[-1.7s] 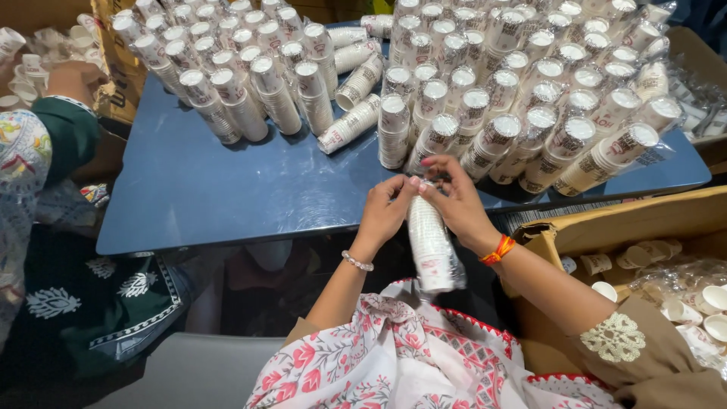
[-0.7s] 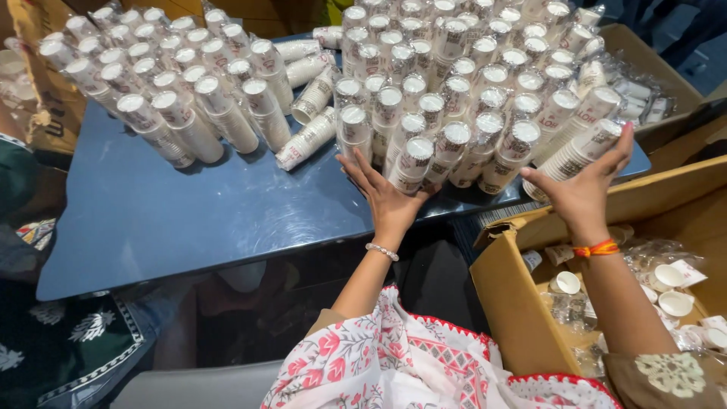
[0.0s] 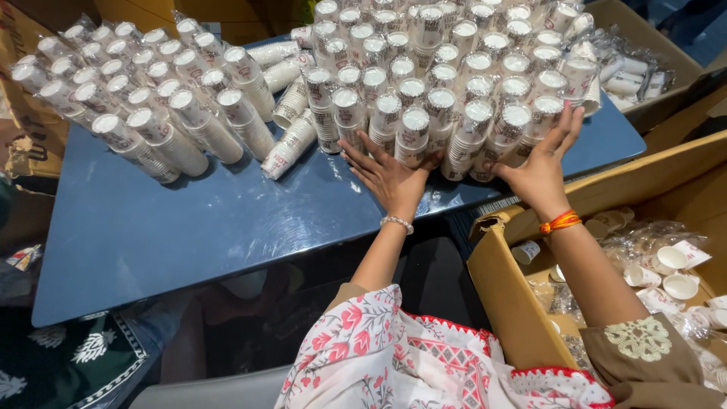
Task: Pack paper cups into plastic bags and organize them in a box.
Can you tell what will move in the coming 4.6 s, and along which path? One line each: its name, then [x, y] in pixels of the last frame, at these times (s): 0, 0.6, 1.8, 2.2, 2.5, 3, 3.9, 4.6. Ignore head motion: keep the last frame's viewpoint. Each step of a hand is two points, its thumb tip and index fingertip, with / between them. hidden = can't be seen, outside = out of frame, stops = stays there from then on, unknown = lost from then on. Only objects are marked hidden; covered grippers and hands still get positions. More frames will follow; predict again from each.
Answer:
tall stack of white paper cups: hidden hidden hidden [683, 231] [687, 221] [701, 244] [712, 242] [663, 223]
left hand: [443, 158]/[351, 134] [478, 162]/[381, 126] [636, 246]/[683, 222] [678, 254]/[685, 211] [694, 252]/[680, 200] [665, 255]/[709, 197] [709, 267]/outside [687, 239]/[667, 208]
right hand: [492, 164]/[576, 101] [559, 235]/[624, 160] [633, 283]/[628, 263] [652, 264]/[645, 254] [623, 320]/[610, 300] [726, 238]/outside [694, 256]/outside [637, 347]/[633, 318]

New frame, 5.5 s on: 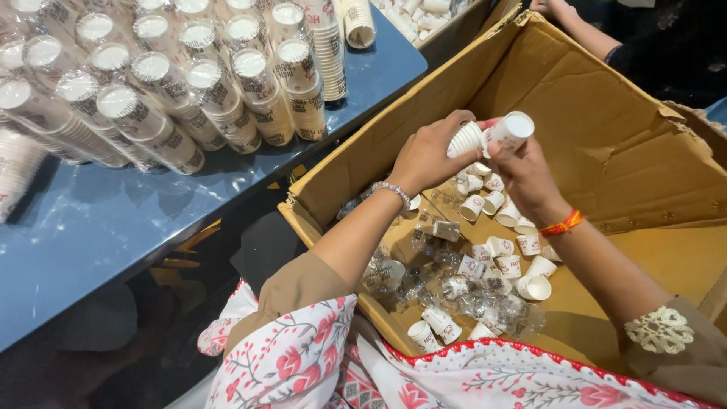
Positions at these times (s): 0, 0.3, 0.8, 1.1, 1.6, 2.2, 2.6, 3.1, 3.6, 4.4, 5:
tall stack of white paper cups: [466, 141] [474, 151] [459, 147] [456, 151] [469, 143] [456, 147] [457, 153] [470, 139] [460, 150] [460, 149] [474, 149]
left hand: [478, 153]/[470, 115] [486, 174]/[479, 116] [475, 157]/[456, 123] [469, 160]/[450, 138] [476, 158]/[471, 117] [475, 154]/[455, 131] [472, 160]/[454, 137] [483, 155]/[475, 110] [474, 159]/[463, 139] [474, 158]/[466, 129] [494, 164]/[481, 133]
right hand: [494, 145]/[493, 123] [498, 158]/[494, 116] [482, 166]/[471, 130] [451, 230]/[442, 221] [484, 170]/[473, 157] [467, 197]/[462, 187] [464, 246]/[450, 222] [492, 137]/[476, 128] [477, 230]/[475, 204] [531, 127]/[525, 116] [558, 118]/[533, 121]

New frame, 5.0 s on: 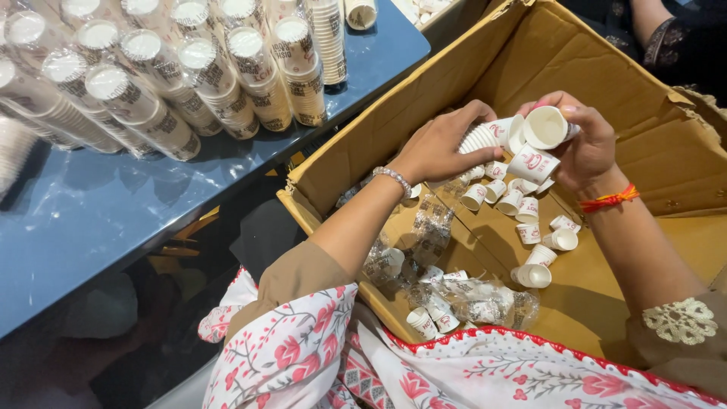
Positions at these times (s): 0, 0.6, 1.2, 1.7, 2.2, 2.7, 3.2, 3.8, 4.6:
tall stack of white paper cups: [482, 139] [488, 133] [487, 129] [481, 138] [476, 150] [485, 145] [484, 153] [482, 149] [487, 136]
left hand: [502, 155]/[489, 122] [505, 146]/[491, 98] [505, 152]/[499, 85] [494, 157]/[495, 113] [481, 170]/[491, 125] [481, 171]/[497, 115] [476, 179]/[488, 132] [475, 174]/[486, 127] [497, 159]/[497, 87]
right hand: [571, 106]/[543, 110] [588, 96]/[591, 82] [516, 120]/[511, 119] [477, 204]/[488, 181] [487, 169]/[478, 168] [489, 133]/[478, 143] [512, 180]/[532, 160] [504, 186]/[498, 162] [503, 162]/[488, 111]

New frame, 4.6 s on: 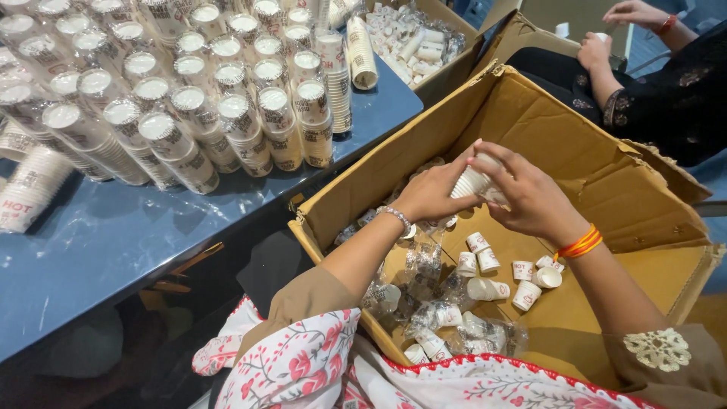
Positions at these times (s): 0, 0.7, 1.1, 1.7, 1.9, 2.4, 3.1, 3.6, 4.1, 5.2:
tall stack of white paper cups: [473, 180] [480, 175] [462, 169] [161, 210] [166, 199] [154, 212] [154, 212] [154, 212] hidden [172, 209]
clear plastic bag: hidden hidden hidden hidden hidden hidden [432, 186] [358, 253] [194, 169] [143, 194]
few nested paper cups: hidden [522, 153] [516, 147] [227, 214] [223, 222] [383, 191] hidden hidden hidden hidden
left hand: [482, 199]/[478, 139] [487, 198]/[486, 150] [466, 192]/[469, 140] [183, 220]/[193, 203] [144, 229]/[190, 198] [317, 222]/[318, 205] [386, 227]/[390, 200] [339, 195]/[337, 150] [118, 184]/[137, 193] [154, 222]/[154, 233]
right hand: [487, 202]/[473, 159] [518, 151]/[516, 129] [517, 141]/[530, 124] [216, 221]/[211, 201] [218, 227]/[214, 205] [381, 209]/[386, 191] [416, 195]/[422, 187] [368, 187]/[368, 183] [205, 154]/[199, 144] [214, 216]/[195, 196]

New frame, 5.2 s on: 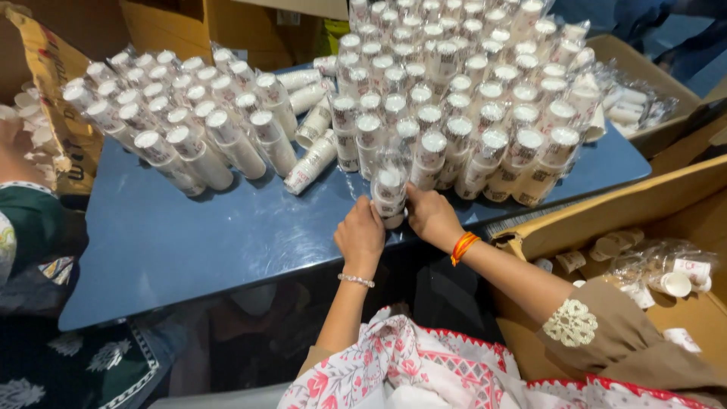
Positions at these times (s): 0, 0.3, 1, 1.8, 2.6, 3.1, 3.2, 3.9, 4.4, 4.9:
tall stack of white paper cups: [390, 197] [389, 198] [418, 267] [391, 263] [388, 269] [427, 210] [416, 223] [396, 184] stops
clear plastic bag: [392, 180] [395, 184] [430, 275] [394, 271] [389, 276] [431, 209] [419, 221] [396, 184] stops
left hand: [374, 203]/[368, 212] [367, 203]/[361, 210] [366, 212]/[369, 223] [372, 215]/[371, 224] [363, 205]/[361, 211] [400, 237]/[388, 202] [418, 239]/[398, 198] [454, 197]/[410, 171] [726, 236]/outside [661, 260]/[683, 251]
right hand: [413, 211]/[404, 191] [405, 214]/[400, 201] [392, 211]/[383, 203] [409, 209]/[401, 200] [380, 239]/[375, 217] [413, 200]/[412, 186] [408, 205]/[406, 194] [616, 291]/[611, 280] [675, 351]/[667, 327] [659, 388]/[635, 361]

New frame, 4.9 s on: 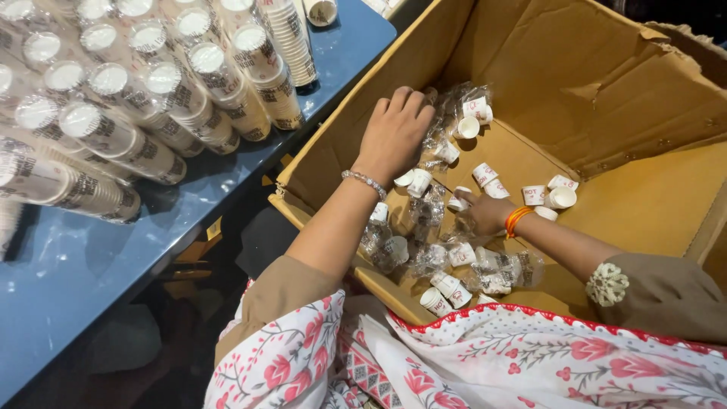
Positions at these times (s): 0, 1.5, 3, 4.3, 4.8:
short stack of white paper cups: hidden [459, 147] [436, 134] [442, 128] [430, 96]
left hand: [413, 127]/[423, 111] [459, 157]/[438, 137] [419, 150]/[428, 121] [448, 154]/[434, 119] [444, 123]/[423, 85]
right hand: [474, 227]/[457, 214] [461, 157]/[469, 120] [492, 92]/[469, 93] [479, 108]/[494, 99] [450, 116]/[452, 102]

